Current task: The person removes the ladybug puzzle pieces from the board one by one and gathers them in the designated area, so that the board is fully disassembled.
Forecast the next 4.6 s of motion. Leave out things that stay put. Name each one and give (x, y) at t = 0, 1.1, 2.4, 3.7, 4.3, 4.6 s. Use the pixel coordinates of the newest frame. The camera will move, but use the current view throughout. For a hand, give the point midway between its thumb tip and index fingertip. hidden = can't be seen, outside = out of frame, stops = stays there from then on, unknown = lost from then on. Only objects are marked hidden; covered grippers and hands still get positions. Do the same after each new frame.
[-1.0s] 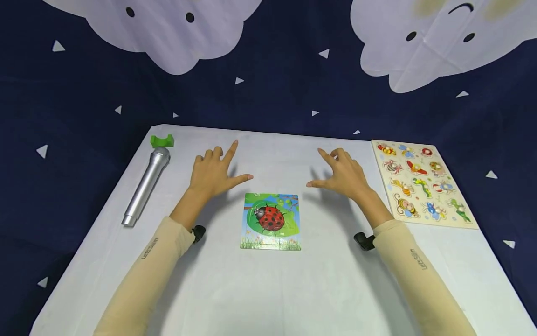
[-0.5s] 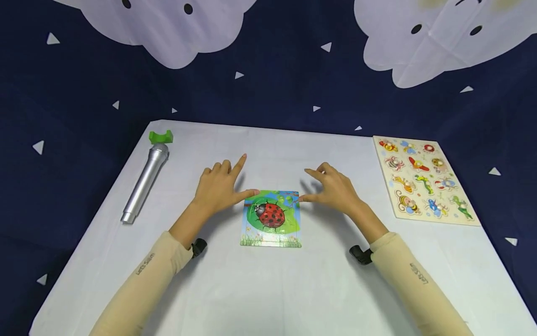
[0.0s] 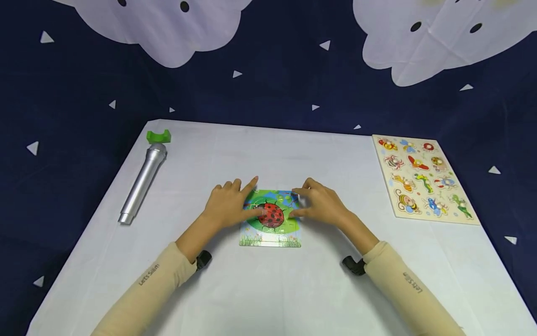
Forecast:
blue and green corner puzzle piece: (287, 202) (287, 202) (287, 200) (305, 200) (368, 205) (379, 207)
left hand: (262, 196) (274, 209) stops
right hand: (292, 204) (291, 208) (290, 206) (309, 204) (371, 209) (382, 211)

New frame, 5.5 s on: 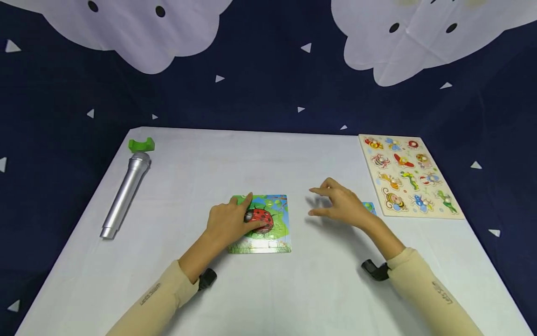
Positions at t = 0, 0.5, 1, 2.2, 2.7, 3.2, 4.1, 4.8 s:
blue, green and red edge puzzle piece: (261, 204) (261, 204) (261, 204) (257, 204) (259, 202) (298, 200) (339, 207) (333, 208)
right hand: (311, 202) (268, 206) (264, 208) (258, 214) (262, 208) (301, 202) (343, 208) (319, 201)

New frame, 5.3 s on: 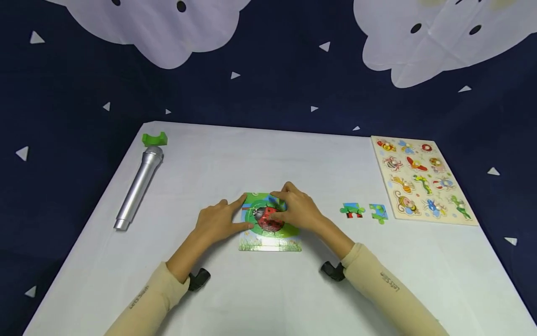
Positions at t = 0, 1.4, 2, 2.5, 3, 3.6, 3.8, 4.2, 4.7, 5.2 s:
green corner puzzle piece with ladybug head: (256, 203) (256, 203) (255, 203) (255, 202) (255, 201) (296, 203) (307, 204) (320, 208) stops
right hand: (270, 206) (258, 207) (258, 208) (259, 209) (259, 206) (300, 206) (311, 208) (324, 212) (322, 211) (294, 219)

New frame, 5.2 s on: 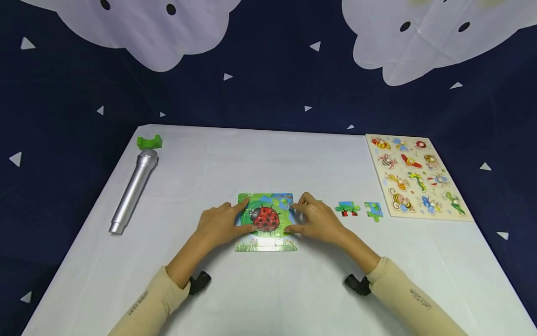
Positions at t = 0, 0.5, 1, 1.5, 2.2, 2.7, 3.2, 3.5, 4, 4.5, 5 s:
left hand: (253, 215) (267, 228) stops
right hand: (288, 219) (278, 222) (278, 221) (277, 221) (285, 219) stops

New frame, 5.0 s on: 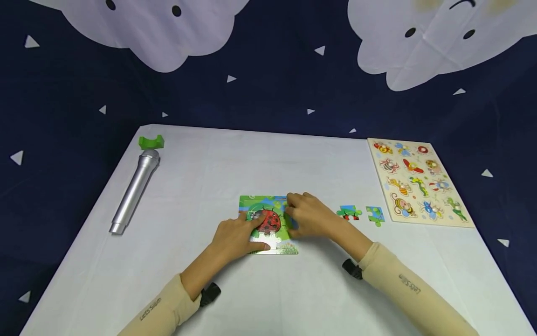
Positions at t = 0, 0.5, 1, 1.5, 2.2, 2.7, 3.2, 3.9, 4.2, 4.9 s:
red and light green edge puzzle piece: (282, 222) (282, 222) (282, 222) (282, 222) (283, 221) (281, 222) (310, 222) (377, 236) (382, 238) (382, 236)
left hand: (268, 233) (268, 232) (270, 235) (269, 237) (271, 238) (271, 239) (271, 239) (271, 238) (271, 237) (268, 220)
right hand: (290, 223) (290, 223) (290, 224) (291, 224) (292, 223) (292, 225) (319, 223) (385, 239) (390, 239) (379, 231)

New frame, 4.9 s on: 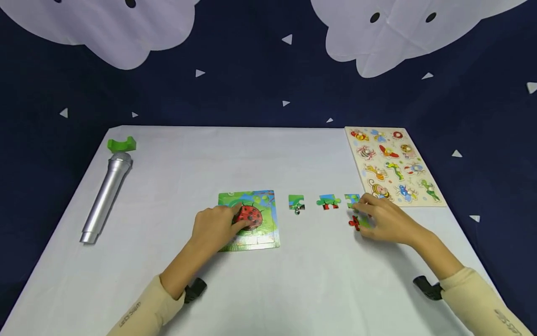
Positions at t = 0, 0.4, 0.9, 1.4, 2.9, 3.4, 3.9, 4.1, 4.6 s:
red black-spotted puzzle piece: (249, 217) (249, 217) (249, 217) (249, 217) (249, 217) (247, 218) (248, 218) (252, 217) (296, 219)
left hand: (246, 217) (241, 222) (235, 224) (235, 224) stops
right hand: (357, 219) (311, 216) (260, 220) (249, 217) (246, 218) (245, 221) (248, 221) (253, 220) (296, 221)

